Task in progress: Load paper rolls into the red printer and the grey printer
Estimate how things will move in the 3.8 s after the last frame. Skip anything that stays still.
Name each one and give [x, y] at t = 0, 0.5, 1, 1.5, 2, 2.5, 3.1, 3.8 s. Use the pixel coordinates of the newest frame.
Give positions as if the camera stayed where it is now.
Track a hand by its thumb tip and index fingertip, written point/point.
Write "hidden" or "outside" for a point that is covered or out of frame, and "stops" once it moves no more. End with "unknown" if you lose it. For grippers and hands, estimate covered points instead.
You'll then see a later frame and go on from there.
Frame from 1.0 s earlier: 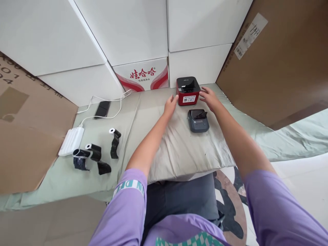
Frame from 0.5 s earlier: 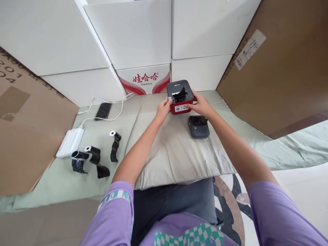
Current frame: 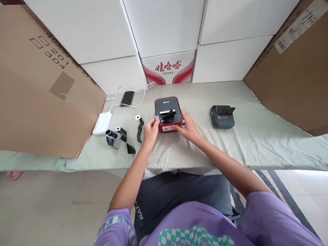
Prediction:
white paper roll with dark tail: [140, 121] [140, 121] [140, 121] [140, 121] [140, 121] [140, 121] [140, 121] [168, 108]
paper roll with dark tail: hidden hidden hidden [169, 114] [170, 112] [124, 98] [131, 113] [131, 114]
left hand: [159, 119]/[161, 115] [158, 117]/[158, 112] [158, 117]/[158, 113] [165, 110]/[166, 107] [170, 114]/[169, 110] [127, 100]/[127, 95] [135, 117]/[135, 107] [169, 110]/[171, 106]
right hand: [172, 126]/[176, 107] [175, 118]/[179, 104] [169, 126]/[180, 105] [179, 119]/[182, 106] [181, 117]/[183, 105] [182, 116]/[182, 106] stops

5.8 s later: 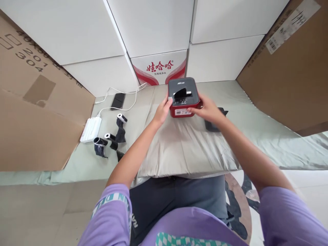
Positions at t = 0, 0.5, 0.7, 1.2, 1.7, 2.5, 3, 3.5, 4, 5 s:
red printer: [183, 97] [208, 87] stops
small grey printer: [215, 123] [215, 123] [215, 123] [199, 118] [167, 126] stops
paper roll with streaked black tail: [110, 138] [110, 138] [110, 138] [110, 138] [110, 138] [110, 138] [110, 138] [110, 138] [110, 138] [113, 122]
black paper roll: hidden hidden hidden hidden hidden hidden [167, 121] [168, 121] [136, 105] [130, 123]
left hand: [172, 98]/[173, 90] [203, 81]/[197, 78] [197, 89]/[191, 86] [191, 131]/[191, 111] [163, 141]/[160, 121] [168, 141]/[161, 123] [167, 140]/[160, 123] [167, 140]/[160, 123] [168, 139]/[162, 124] [166, 139]/[161, 126]
right hand: [185, 112]/[187, 94] [209, 95]/[209, 86] [217, 91]/[219, 85] [214, 109]/[201, 106] [177, 121]/[173, 114] [175, 123]/[173, 116] [172, 106]/[167, 106] [168, 124]/[168, 119] [132, 106]/[135, 101] [114, 127]/[119, 119]

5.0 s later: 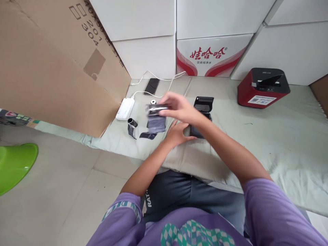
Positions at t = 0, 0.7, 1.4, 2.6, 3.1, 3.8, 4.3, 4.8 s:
red printer: [262, 88] [262, 88] [262, 88] [262, 88] [262, 88] [256, 83] [197, 114] [197, 114]
small grey printer: [201, 123] [202, 125] [203, 125] [222, 126] [268, 133] stops
paper roll with streaked black tail: [157, 109] [204, 117] hidden hidden hidden hidden hidden hidden
left hand: [195, 138]/[191, 122] [192, 136]/[193, 119] [192, 137]/[193, 119] [212, 141]/[211, 119] [261, 148]/[254, 126] [239, 82]/[236, 78] [183, 116]/[186, 110] [183, 116]/[183, 110]
right hand: [158, 115]/[161, 107] [206, 120]/[200, 115] [209, 114]/[209, 111] [231, 113]/[222, 108] [276, 120]/[269, 118] [252, 100]/[269, 74] [197, 129]/[208, 108] [197, 131]/[211, 110]

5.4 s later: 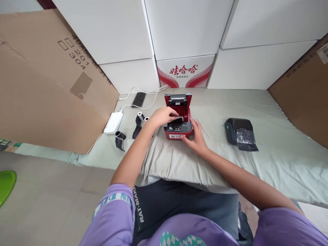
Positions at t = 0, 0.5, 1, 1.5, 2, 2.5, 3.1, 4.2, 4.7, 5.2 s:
red printer: [178, 122] [180, 121] [178, 122] [178, 121] [178, 121] [179, 121] [179, 122] [178, 122] [208, 105] [227, 94]
white paper roll with dark tail: [175, 120] [168, 112] [126, 126] [132, 129] stops
paper roll with dark tail: [140, 117] [140, 117] [140, 117] [140, 115] [158, 101] [178, 118] [178, 120] hidden hidden hidden
left hand: [175, 121]/[178, 120] [166, 117]/[168, 108] [128, 127]/[127, 122] [142, 119]/[143, 111] [156, 106]/[152, 102] [176, 118]/[175, 114] [176, 103]/[177, 99] [168, 123]/[169, 115] unknown
right hand: [180, 136]/[188, 118] [181, 136]/[188, 118] [180, 137]/[188, 117] [180, 137]/[188, 117] [181, 136]/[187, 118] [180, 137]/[187, 118] [182, 136]/[190, 117] [179, 137]/[188, 115] [207, 120]/[215, 97] [226, 104]/[231, 89]

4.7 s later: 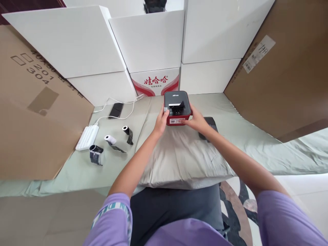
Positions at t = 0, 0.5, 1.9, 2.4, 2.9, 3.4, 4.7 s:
red printer: [177, 108] [194, 97] stops
small grey printer: [209, 127] [209, 127] [160, 136] [159, 135] stops
paper roll with streaked black tail: hidden hidden hidden hidden [161, 129] [161, 117] [191, 118]
right hand: [178, 121]/[182, 101] [194, 106]/[196, 94] [165, 125]/[165, 120] [164, 127]/[164, 121] [162, 127]/[161, 125] [159, 122]/[159, 116] [184, 112]/[189, 108]

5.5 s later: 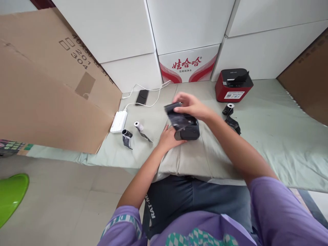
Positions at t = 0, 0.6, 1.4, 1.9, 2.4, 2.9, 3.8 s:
black paper roll: [174, 108] [189, 120] hidden hidden hidden hidden hidden
right hand: [170, 110]/[172, 105] [188, 119]/[189, 117] [192, 118]/[189, 113] [192, 123]/[187, 114] [193, 119]/[190, 114] [195, 123]/[191, 115] unknown

